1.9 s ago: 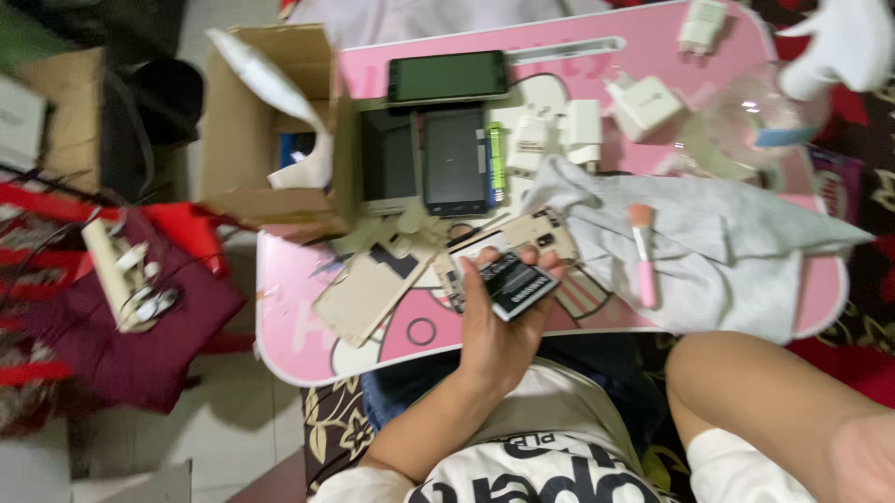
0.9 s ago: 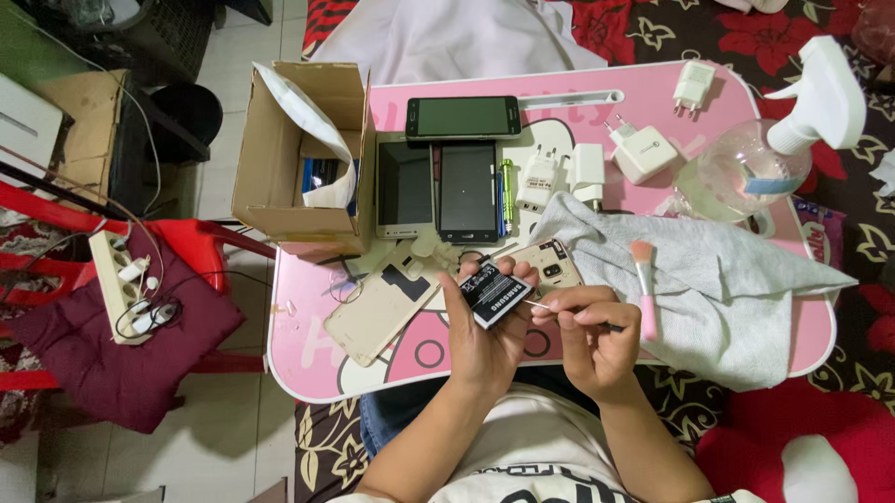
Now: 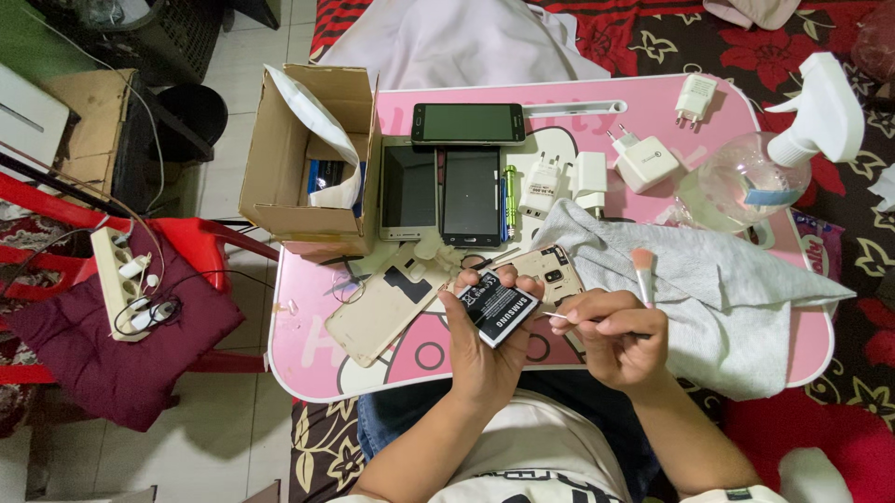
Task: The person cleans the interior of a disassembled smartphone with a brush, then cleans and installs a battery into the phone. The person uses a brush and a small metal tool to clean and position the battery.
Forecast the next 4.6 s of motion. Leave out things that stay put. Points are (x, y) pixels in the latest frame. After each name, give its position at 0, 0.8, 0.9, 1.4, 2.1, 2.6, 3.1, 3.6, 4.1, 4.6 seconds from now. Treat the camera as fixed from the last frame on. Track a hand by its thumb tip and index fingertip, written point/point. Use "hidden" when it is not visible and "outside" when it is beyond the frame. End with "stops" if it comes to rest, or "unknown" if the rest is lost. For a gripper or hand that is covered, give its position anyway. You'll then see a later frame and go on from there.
black Samsung battery: (498, 307) (503, 307) (500, 307) (484, 308) (528, 303) (539, 317) (512, 315) (518, 299) (517, 292) (513, 291)
small black-handled screwdriver: (596, 324) (594, 321) (592, 325) hidden hidden (609, 264) stops
left hand: (441, 294)/(480, 281) (445, 294)/(483, 280) (445, 293)/(482, 281) (443, 288)/(468, 279) (518, 302)/(509, 281) (500, 334)/(472, 265) (520, 354)/(499, 294) (531, 343)/(516, 296) (523, 341)/(522, 292) (522, 337)/(524, 292)
right hand: (580, 325)/(605, 317) (577, 320)/(602, 316) (579, 324)/(605, 319) (626, 268)/(625, 257) (551, 304)/(547, 279) (575, 323)/(567, 315) (539, 327)/(539, 320) (543, 324)/(539, 300) (542, 318)/(539, 294) (539, 312)/(537, 292)

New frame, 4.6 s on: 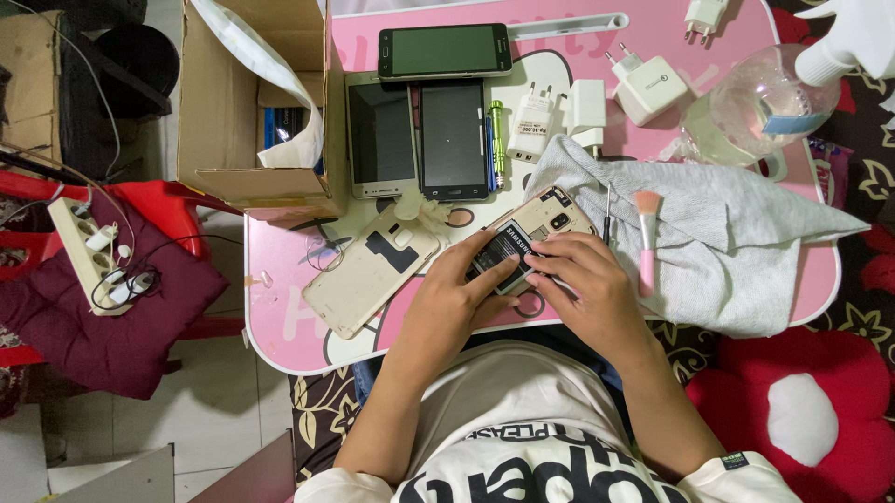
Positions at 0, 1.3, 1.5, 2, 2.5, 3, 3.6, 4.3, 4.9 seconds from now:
pink makeup brush: (647, 243) (647, 243) (647, 243) (647, 243) (647, 243) (676, 246) (646, 257) (590, 276) (667, 213)
left hand: (514, 307)/(514, 260) (550, 329)/(521, 246) (534, 315)/(518, 244) (535, 316)/(518, 239) (505, 303)/(522, 272) (532, 302)/(530, 245) (515, 304)/(513, 249) (517, 304)/(507, 247) (513, 291)/(500, 238)
right hand: (531, 279)/(529, 258) (535, 307)/(537, 257) (532, 308)/(535, 254) (525, 301)/(531, 250) (591, 269)/(601, 229) (640, 261)/(657, 226) (633, 245)/(631, 238) (589, 268)/(583, 258) (662, 218)/(660, 208)

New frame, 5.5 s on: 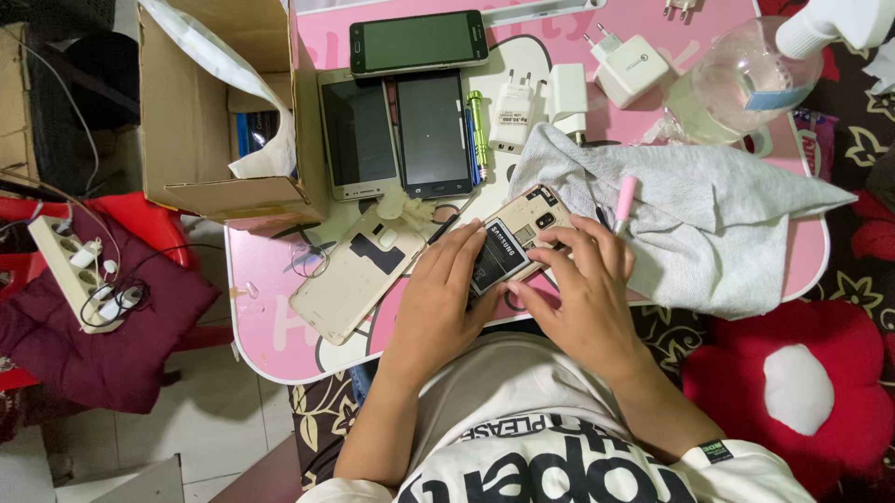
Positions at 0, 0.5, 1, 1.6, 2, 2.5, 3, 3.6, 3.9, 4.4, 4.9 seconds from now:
black Samsung battery: (495, 256) (495, 254) (516, 270) (508, 271) (506, 266) (509, 263) (575, 219) (535, 282) (533, 274) stops
gold smartphone without back cover: (510, 243) (510, 242) (526, 259) (516, 258) (517, 254) (518, 253) (523, 257) (543, 259) (542, 260) (544, 256) (540, 252)
left hand: (501, 288)/(481, 230) (504, 283)/(482, 229) (511, 297)/(491, 245) (502, 316)/(488, 245) (498, 311)/(488, 243) (507, 296)/(487, 238) (512, 342)/(489, 253) (529, 335)/(503, 273) (525, 335)/(502, 277) (517, 321)/(501, 265) (512, 309)/(512, 261)
right hand: (515, 290)/(531, 254) (514, 305)/(528, 258) (526, 285)/(534, 238) (535, 297)/(526, 249) (532, 290)/(520, 243) (537, 285)/(511, 250) (591, 231)/(600, 193) (556, 309)/(545, 292) (546, 317)/(532, 291) (540, 308)/(533, 288) (539, 300)/(531, 281)

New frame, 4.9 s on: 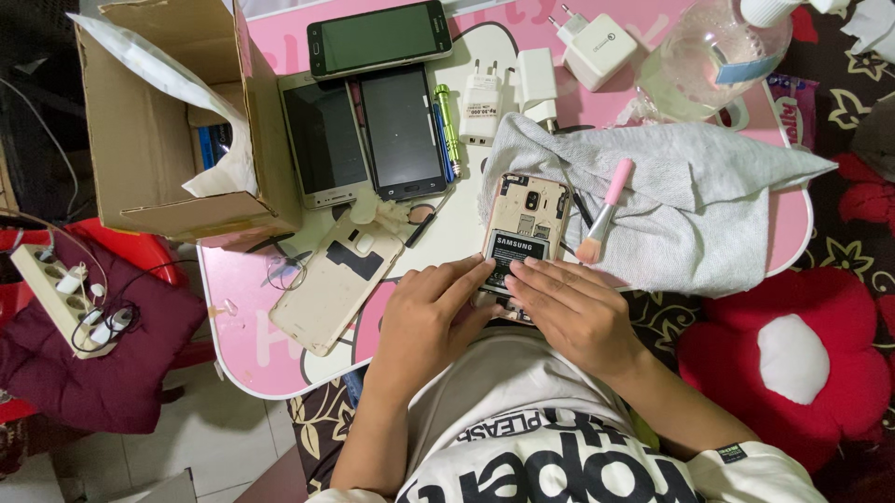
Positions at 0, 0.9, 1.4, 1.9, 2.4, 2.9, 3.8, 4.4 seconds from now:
black Samsung battery: (513, 265) (529, 263) (490, 256) (485, 256) (477, 256) (476, 256) (477, 268) (478, 269)
gold smartphone without back cover: (520, 249) (533, 245) (502, 242) (501, 243) (492, 243) (492, 246) (494, 258) (494, 259)
pink makeup brush: (606, 210) (606, 210) (616, 237) (512, 302) (491, 299) (471, 279) (498, 241) (501, 247)
left hand: (496, 309)/(491, 261) (557, 330)/(493, 241) (494, 322)/(437, 227) (492, 319)/(427, 229) (484, 320)/(421, 231) (485, 322)/(421, 233) (470, 328)/(434, 241) (485, 319)/(466, 259)
right hand: (523, 298)/(513, 279) (606, 258)/(582, 226) (603, 237)/(598, 223) (498, 289)/(498, 275) (482, 293)/(483, 282) (472, 271)/(468, 259) (501, 232)/(500, 229) (506, 222)/(504, 227)

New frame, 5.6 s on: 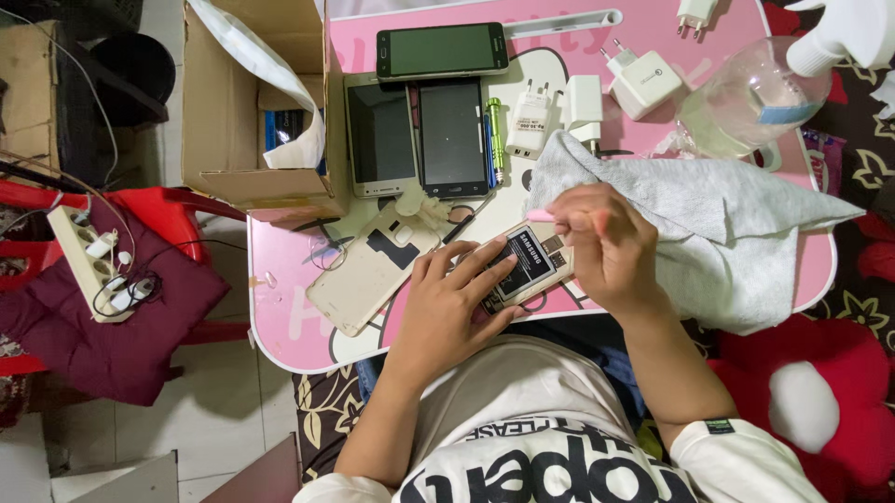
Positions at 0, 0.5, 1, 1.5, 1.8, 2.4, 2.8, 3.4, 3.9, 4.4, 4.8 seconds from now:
black Samsung battery: (517, 264) (516, 261) (516, 262) (514, 261) (513, 260) (508, 259) (506, 258) (504, 260) (502, 266) stops
pink makeup brush: (573, 219) (572, 249) (578, 263) (559, 281) (548, 293) (528, 301) (529, 298) (550, 293) (539, 300) (513, 285) (520, 267)
left hand: (514, 311)/(510, 257) (513, 311)/(512, 258) (515, 312)/(511, 258) (513, 310)/(510, 257) (512, 309)/(509, 254) (509, 309)/(468, 224) (508, 310)/(453, 218) (503, 311)/(453, 222) (499, 314)/(454, 223) (503, 317)/(459, 225) (503, 314)/(461, 229)
right hand: (559, 207)/(553, 217) (570, 239)/(562, 248) (597, 250)/(577, 254) (557, 280)/(547, 273) (544, 298)/(541, 286) (530, 306)/(528, 296) (529, 298)/(522, 281) (545, 296)/(531, 281) (538, 307)/(528, 293) (510, 291)/(508, 282) (505, 271)/(503, 261)

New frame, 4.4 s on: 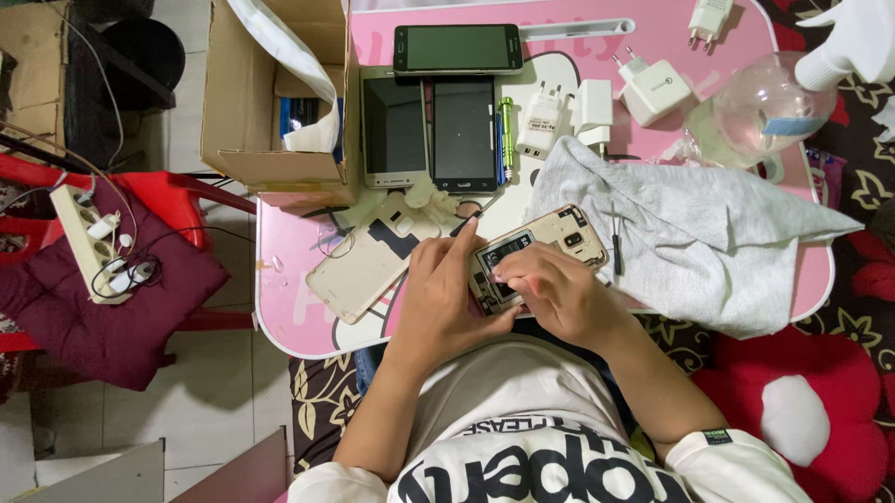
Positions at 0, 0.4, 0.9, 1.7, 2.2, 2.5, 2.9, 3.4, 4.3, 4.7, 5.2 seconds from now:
pink makeup brush: (523, 279) (530, 262) (525, 260) (540, 239) (567, 228) (573, 238) (568, 252) (572, 273) (569, 271) (530, 272) (527, 296)
left hand: (510, 312)/(472, 219) (509, 310)/(473, 224) (511, 310)/(471, 221) (511, 312)/(494, 249) (526, 310)/(519, 250) (526, 309)/(526, 255) (527, 307)/(527, 251) (513, 302)/(517, 250) (493, 303)/(458, 226) (497, 301)/(451, 217) (495, 303)/(462, 222)
right hand: (519, 285)/(518, 277) (515, 266)/(513, 257) (518, 260)/(512, 255) (543, 233)/(539, 234) (572, 221)/(564, 227) (569, 232)/(572, 225) (574, 247)/(568, 244) (564, 269)/(562, 263) (544, 274)/(542, 267) (510, 278)/(514, 265) (515, 297)/(513, 289)

